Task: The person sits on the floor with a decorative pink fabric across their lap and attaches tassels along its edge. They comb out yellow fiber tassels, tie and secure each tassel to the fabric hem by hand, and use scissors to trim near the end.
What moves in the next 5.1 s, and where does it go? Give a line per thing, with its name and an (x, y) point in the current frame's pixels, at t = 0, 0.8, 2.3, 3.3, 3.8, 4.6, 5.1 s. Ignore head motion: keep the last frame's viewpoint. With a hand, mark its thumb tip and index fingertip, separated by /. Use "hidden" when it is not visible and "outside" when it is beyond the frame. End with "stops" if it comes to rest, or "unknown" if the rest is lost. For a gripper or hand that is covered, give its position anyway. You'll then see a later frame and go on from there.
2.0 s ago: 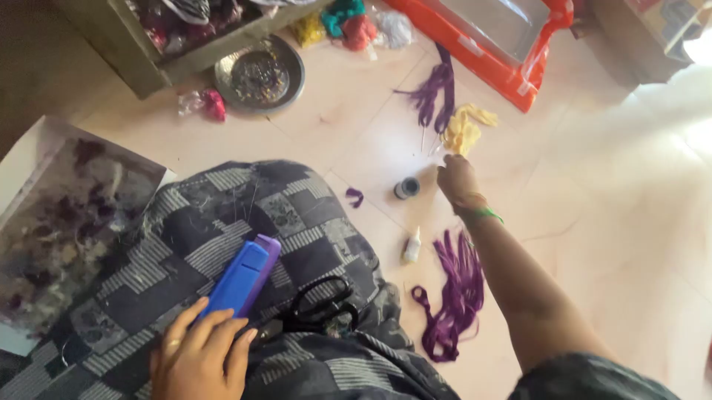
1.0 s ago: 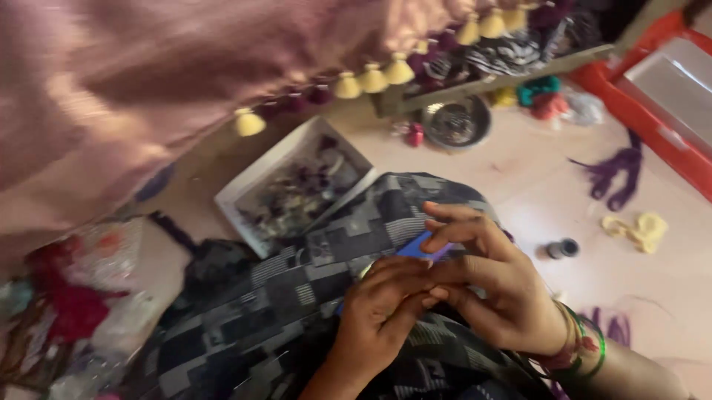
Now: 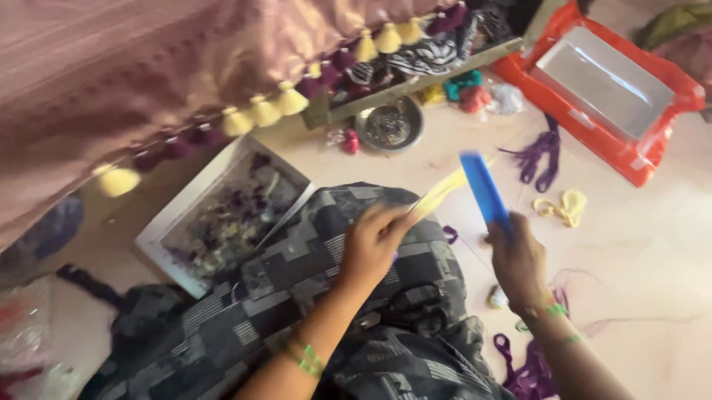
blue comb: (487, 198) (376, 237) (388, 245) (273, 346) outside stops
yellow thread bundle on a needle: (437, 193) (369, 217) (385, 239) outside (227, 327) (238, 275) hidden
pink patterned fabric with tassels: (156, 72) (156, 72) (156, 72) (156, 72) (156, 72) (174, 129) (185, 136)
left hand: (411, 219)/(407, 213) (347, 275)/(350, 276) (351, 297)/(352, 297) (235, 359)/(228, 354) (236, 344)/(238, 347) (86, 279)/(143, 259) (124, 291)/(140, 270)
right hand: (494, 227)/(499, 219) (454, 240)/(448, 223) (443, 249)/(435, 243) (345, 312)/(335, 298) (251, 237)/(235, 253) (229, 245)/(229, 248) (216, 250)/(202, 261)

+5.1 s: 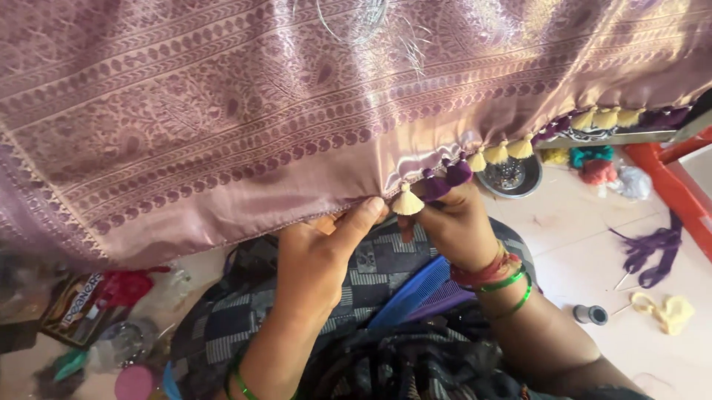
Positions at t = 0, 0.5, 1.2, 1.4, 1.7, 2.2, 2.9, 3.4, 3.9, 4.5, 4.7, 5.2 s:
yellow thread bundle on a needle: hidden hidden (391, 231) (377, 231) (376, 196) (455, 106) (399, 246) (393, 238) (387, 229) (384, 226) (386, 200) (391, 220)
pink patterned fabric with tassels: (323, 106) (334, 101) (345, 88) (343, 92) (339, 89) (323, 98) (355, 91) (359, 78) (358, 81) (361, 75) (362, 73) (362, 68)
left hand: (374, 207)/(377, 197) (369, 199)/(390, 221) (369, 187)/(381, 199) (374, 185)/(395, 203) (360, 187)/(377, 209) (366, 175)/(386, 175) (403, 197)/(408, 190) (371, 196)/(375, 189) (380, 185)/(385, 180) (383, 183)/(392, 192) (386, 202)/(384, 191) (391, 191)/(397, 198)
right hand: (407, 202)/(399, 207) (383, 212)/(381, 204) (388, 197)/(393, 187) (428, 168)/(435, 160) (429, 137)/(436, 135) unknown

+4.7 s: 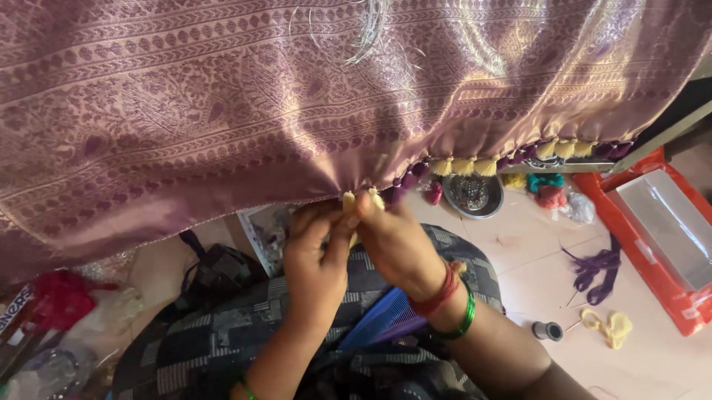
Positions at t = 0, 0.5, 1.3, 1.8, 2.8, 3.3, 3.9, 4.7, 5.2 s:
yellow thread bundle on a needle: (350, 217) (355, 236) (361, 236) (365, 237) (361, 233) (359, 231) (344, 220) (338, 225) (338, 254)
pink patterned fabric with tassels: (328, 94) (329, 89) (316, 81) (316, 78) (301, 80) (300, 83) (292, 87) (313, 84) (319, 85)
thin silver thread strand: hidden hidden (413, 73) (355, 150) (343, 235) (338, 244) (358, 251) (378, 242) (356, 208)
left hand: (350, 218)/(349, 208) (356, 208)/(361, 214) (357, 202)/(358, 200) (356, 206)/(372, 212) (353, 206)/(365, 208) (352, 203)/(366, 206) (334, 199)/(348, 202) (338, 202)/(351, 207) (352, 219)/(356, 225)
right hand: (365, 198)/(353, 201) (362, 218)/(350, 228) (436, 72)/(437, 71) (390, 280)/(382, 273) (360, 262)/(347, 226) (372, 271)/(376, 230) (397, 259)/(386, 254) (457, 230)/(442, 230) (365, 196)/(373, 186)

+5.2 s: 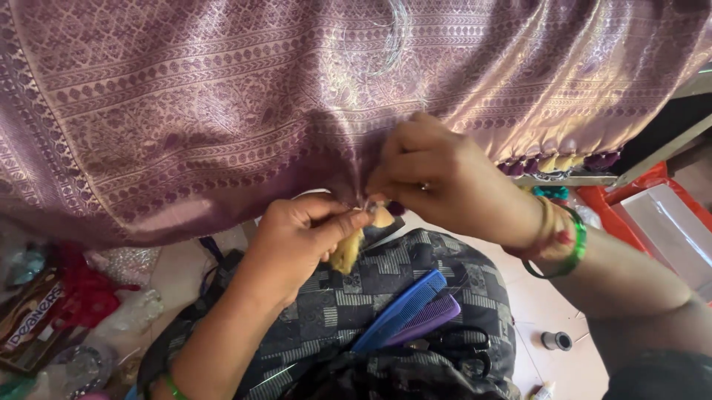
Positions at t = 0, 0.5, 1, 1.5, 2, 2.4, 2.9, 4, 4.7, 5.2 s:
yellow thread bundle on a needle: (347, 250) (323, 240) (312, 227) (321, 246) (328, 248) (334, 249) hidden (349, 225) (355, 211) (359, 198)
thin silver thread strand: (365, 207) (319, 199) (335, 194) (342, 218) (341, 210) (340, 203) hidden (359, 205) stops
left hand: (361, 217)/(365, 224) (332, 211)/(339, 205) (330, 205)/(325, 200) (327, 210)/(327, 205) (328, 203)/(326, 197) (334, 214)/(339, 208) (332, 214)/(327, 209) (328, 198)/(331, 204) (362, 210)/(356, 209) (360, 218)/(358, 212)
right hand: (375, 194)/(381, 185) (322, 199)/(302, 191) (318, 187)/(314, 177) (378, 224)/(363, 216) (323, 179)/(319, 173) (350, 219)/(346, 203) (335, 196)/(308, 195) (366, 193)/(361, 194) (362, 198)/(363, 196) (379, 213)/(367, 208)

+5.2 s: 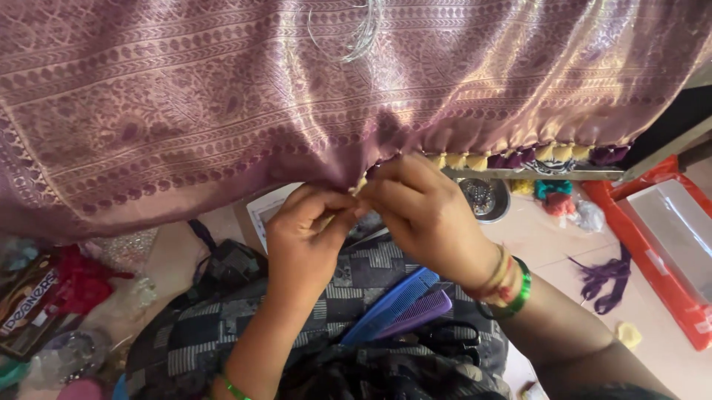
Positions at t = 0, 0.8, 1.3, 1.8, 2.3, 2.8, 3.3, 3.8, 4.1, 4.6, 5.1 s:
yellow thread bundle on a needle: (358, 189) (350, 209) (345, 221) (348, 204) (348, 224) (346, 225) (344, 225) (353, 230) (356, 219) (354, 214) (333, 209)
pink patterned fabric with tassels: (328, 89) (324, 93) (316, 93) (310, 86) (336, 83) (340, 85) (342, 85) (341, 86) (340, 85) (340, 91) (339, 93)
thin silver thread strand: (358, 200) (352, 199) (359, 196) (353, 189) (353, 198) (373, 196) (337, 179) (355, 190) (380, 189) (362, 210) hidden
left hand: (359, 209)/(356, 203) (348, 209)/(347, 207) (356, 215)/(353, 209) (328, 203)/(340, 172) (331, 195)/(326, 198) (361, 203)/(362, 194) (344, 206)/(342, 202) (356, 209)/(351, 204) (354, 196)/(346, 199) (348, 216)/(346, 210) (335, 211)/(333, 206)
right hand: (377, 204)/(365, 199) (377, 198)/(363, 189) (375, 171)/(381, 160) (367, 202)/(365, 190) (395, 202)/(364, 196) (393, 213)/(379, 203) (363, 197)/(356, 179) (378, 201)/(365, 188) (399, 189)/(400, 183) (382, 213)/(383, 211) (450, 330)/(433, 311)

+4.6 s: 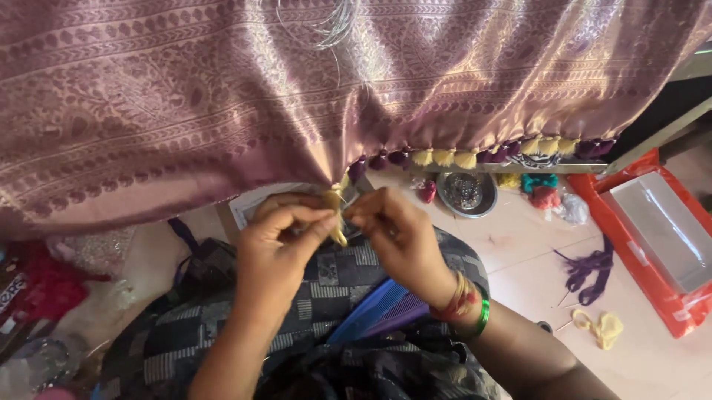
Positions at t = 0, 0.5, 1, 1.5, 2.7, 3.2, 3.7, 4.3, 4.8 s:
black-handled scissors: hidden (422, 328) (469, 336) (432, 265) (417, 197) (444, 288) (432, 306) (418, 328) (418, 328)
yellow thread bundle on a needle: (335, 217) (313, 213) (322, 198) (305, 234) (319, 192) (294, 248) (358, 267) (470, 205) hidden
pink patterned fabric with tassels: (317, 89) (316, 91) (312, 93) (285, 85) (292, 86) (302, 69) (302, 69) (299, 73) (287, 89)
left hand: (328, 219)/(326, 213) (315, 215)/(312, 209) (320, 209)/(316, 205) (300, 208)/(293, 213) (319, 198)/(330, 198) (295, 230)/(303, 226) (352, 254)/(370, 258) (276, 179)/(284, 161) (309, 181)/(316, 191)
right hand: (364, 215)/(364, 213) (438, 329)/(421, 311) (506, 361)/(482, 338) (467, 316)/(454, 292) (440, 255)/(451, 207) (464, 318)/(461, 297) (352, 305)/(351, 295) (514, 205)/(511, 202) (479, 253)/(475, 239)

